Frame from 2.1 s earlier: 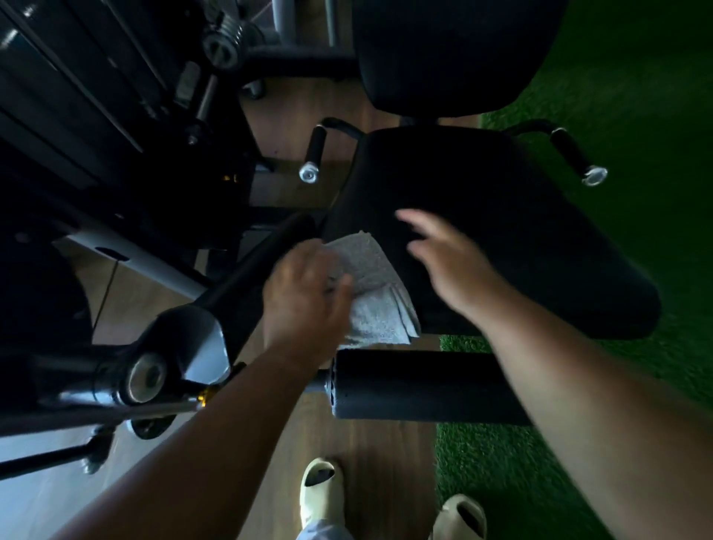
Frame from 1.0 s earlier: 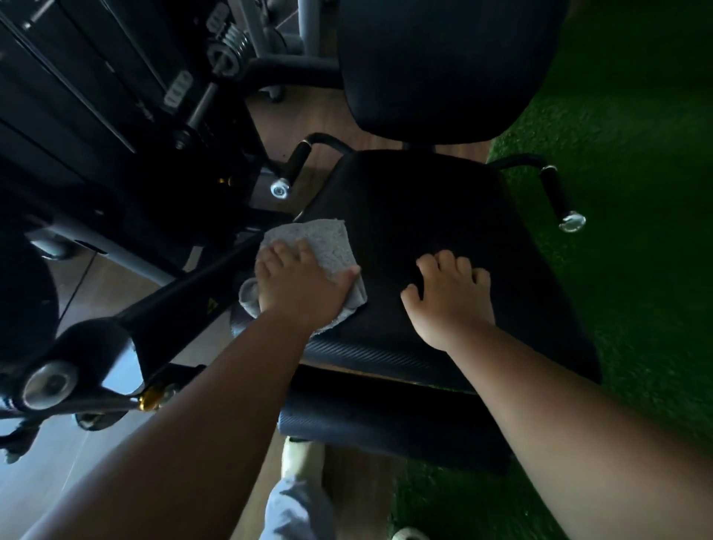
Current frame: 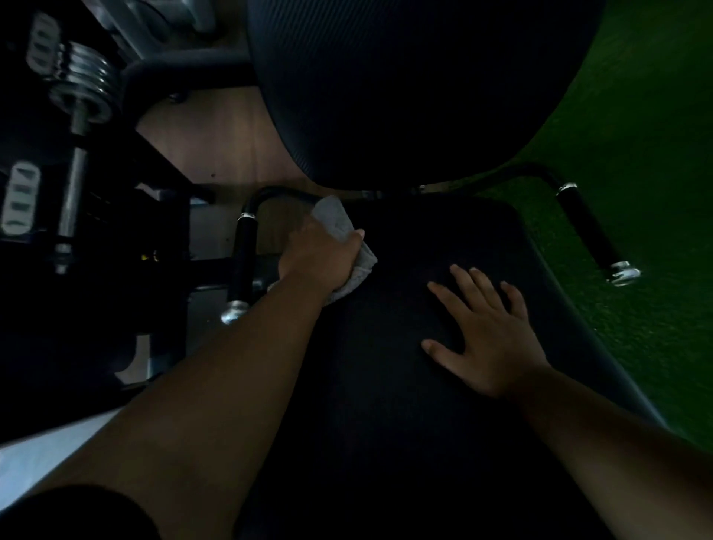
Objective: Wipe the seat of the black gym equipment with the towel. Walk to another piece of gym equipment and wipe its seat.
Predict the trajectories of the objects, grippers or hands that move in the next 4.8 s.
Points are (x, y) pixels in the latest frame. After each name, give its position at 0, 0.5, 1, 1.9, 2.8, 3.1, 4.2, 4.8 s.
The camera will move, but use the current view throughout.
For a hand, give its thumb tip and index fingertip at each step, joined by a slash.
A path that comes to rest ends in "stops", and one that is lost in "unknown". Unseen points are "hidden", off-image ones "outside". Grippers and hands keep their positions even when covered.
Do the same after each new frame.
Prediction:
gray towel: (338, 251) (337, 282) (357, 323) (414, 422) hidden hidden hidden hidden
left hand: (364, 227)/(315, 217) (381, 284)/(342, 234) (401, 335)/(383, 275) (470, 433)/(459, 363) unknown
right hand: (425, 338)/(435, 275) (423, 337)/(434, 273) (425, 338)/(434, 276) (467, 320)/(459, 290) outside unknown

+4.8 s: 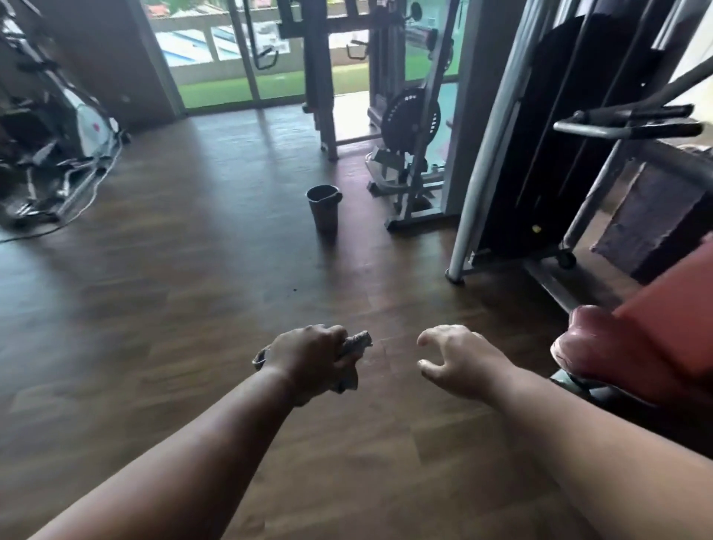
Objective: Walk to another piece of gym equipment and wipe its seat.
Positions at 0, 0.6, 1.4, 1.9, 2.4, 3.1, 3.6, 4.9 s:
gray towel: (330, 362) (381, 213) (324, 133) (318, 112) (275, 102) (244, 84) (271, 74) (373, 90)
left hand: (366, 346)/(342, 343) (401, 200)/(385, 206) (337, 122)/(330, 129) (326, 106)/(320, 110) (281, 98)/(277, 101) (251, 81)/(247, 84) (278, 70)/(276, 74) (375, 87)/(379, 91)
right hand: (419, 356)/(418, 337) (430, 206)/(426, 200) (363, 134)/(363, 136) (345, 107)/(344, 109) (300, 100)/(300, 102) (270, 88)/(271, 90) (291, 75)/(294, 77) (373, 95)/(375, 98)

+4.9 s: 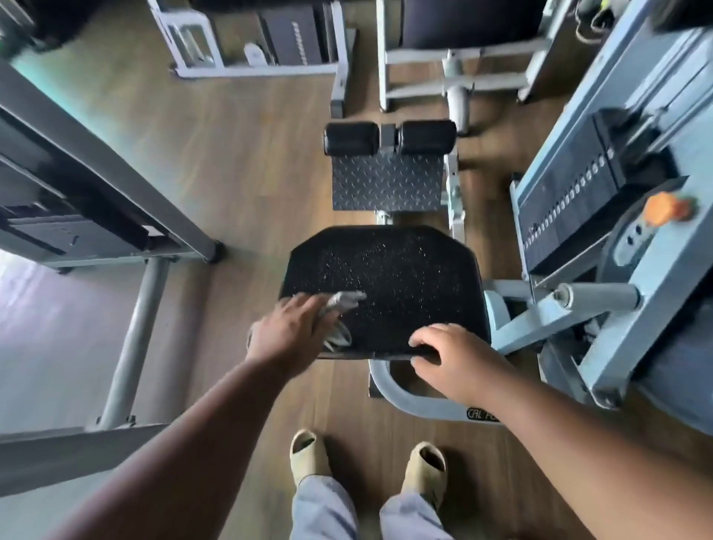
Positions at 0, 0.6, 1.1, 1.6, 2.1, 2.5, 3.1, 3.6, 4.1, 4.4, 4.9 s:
gray towel: (326, 320) (333, 281) (346, 283) (340, 249) (302, 258) (304, 249) (325, 247) (369, 247) (381, 251) (430, 237) (446, 259)
left hand: (331, 306)/(333, 292) (345, 299)/(346, 274) (352, 297)/(358, 277) (296, 290)/(280, 267) (299, 295)/(281, 274) (300, 294)/(280, 273) (301, 294)/(282, 272) (338, 256)/(322, 232) stops
right hand: (414, 350)/(408, 340) (382, 307)/(381, 298) (367, 288)/(368, 272) (317, 261)/(321, 239) (303, 272)/(294, 254) (311, 253)/(303, 236) (330, 258)/(324, 241) (372, 256)/(365, 241) (385, 263)/(380, 246) (421, 242)/(423, 224) (432, 263)/(435, 243)

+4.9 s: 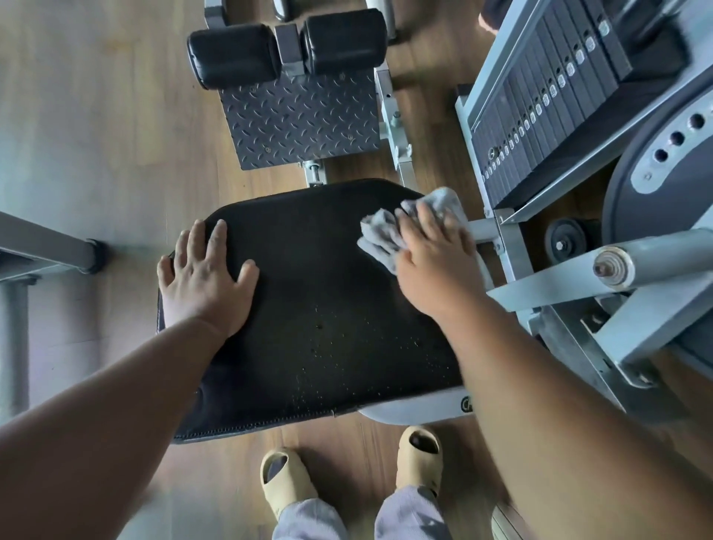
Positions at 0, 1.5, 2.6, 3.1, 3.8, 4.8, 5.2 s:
gray towel: (414, 232) (440, 325) (430, 328) (300, 369) (253, 375) (198, 281) (178, 408)
left hand: (246, 261)/(217, 223) (245, 261)/(218, 223) (245, 401)/(236, 341) (226, 419)/(230, 355) (341, 391)/(321, 331) (217, 260)/(210, 278) (171, 395)/(192, 394)
right hand: (394, 243)/(393, 208) (446, 349)/(421, 307) (439, 350)/(424, 292) (271, 407)/(273, 349) (370, 350)/(376, 318) (365, 346)/(361, 313) (365, 350)/(367, 332)

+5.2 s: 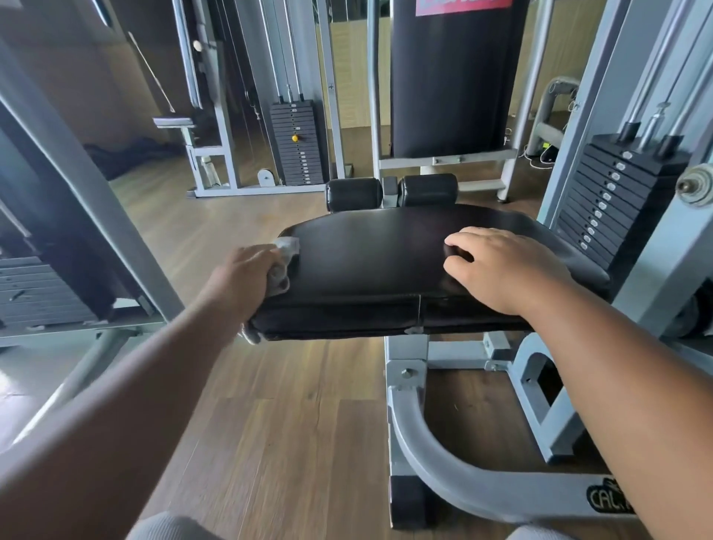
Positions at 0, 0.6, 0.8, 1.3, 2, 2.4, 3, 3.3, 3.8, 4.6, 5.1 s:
gray towel: (273, 276) (383, 298) (422, 301) (397, 293) (544, 282) (559, 275) (542, 276) (538, 268) (468, 213) (346, 233) (311, 281)
left hand: (276, 255)/(290, 265) (447, 322)/(445, 280) (405, 305)/(423, 264) (326, 249)/(338, 257) (327, 254)/(332, 255) (335, 259)/(334, 257) (371, 265)/(354, 243) (420, 236)/(397, 223) (422, 239)/(398, 225) (291, 260)/(263, 248) (240, 299)/(248, 290)
right hand: (453, 253)/(453, 260) (471, 236)/(451, 246) (490, 228)/(466, 220) (344, 330)/(351, 282) (551, 253)/(564, 243) (553, 250)/(571, 263) (537, 244)/(570, 232) (523, 238)/(560, 223) (436, 217)/(434, 208) (317, 230)/(340, 213) (281, 314)/(282, 284)

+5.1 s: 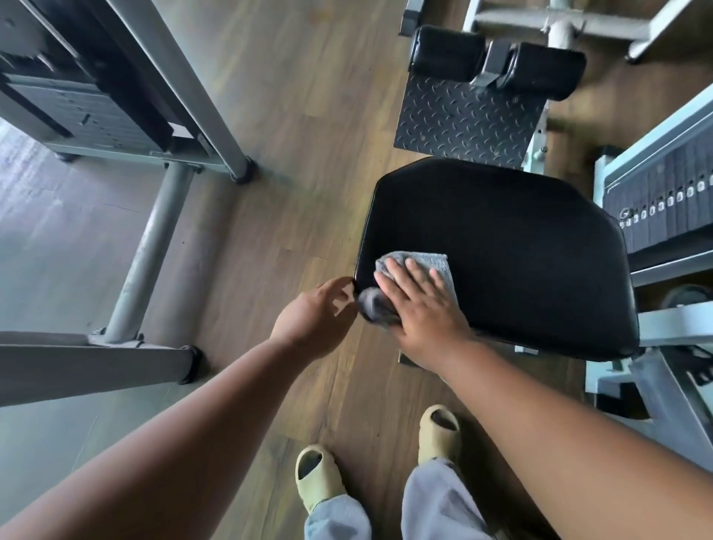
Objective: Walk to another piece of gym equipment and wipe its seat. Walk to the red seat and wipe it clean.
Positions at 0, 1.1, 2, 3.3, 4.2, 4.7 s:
gray towel: (408, 287) hidden hidden hidden hidden outside

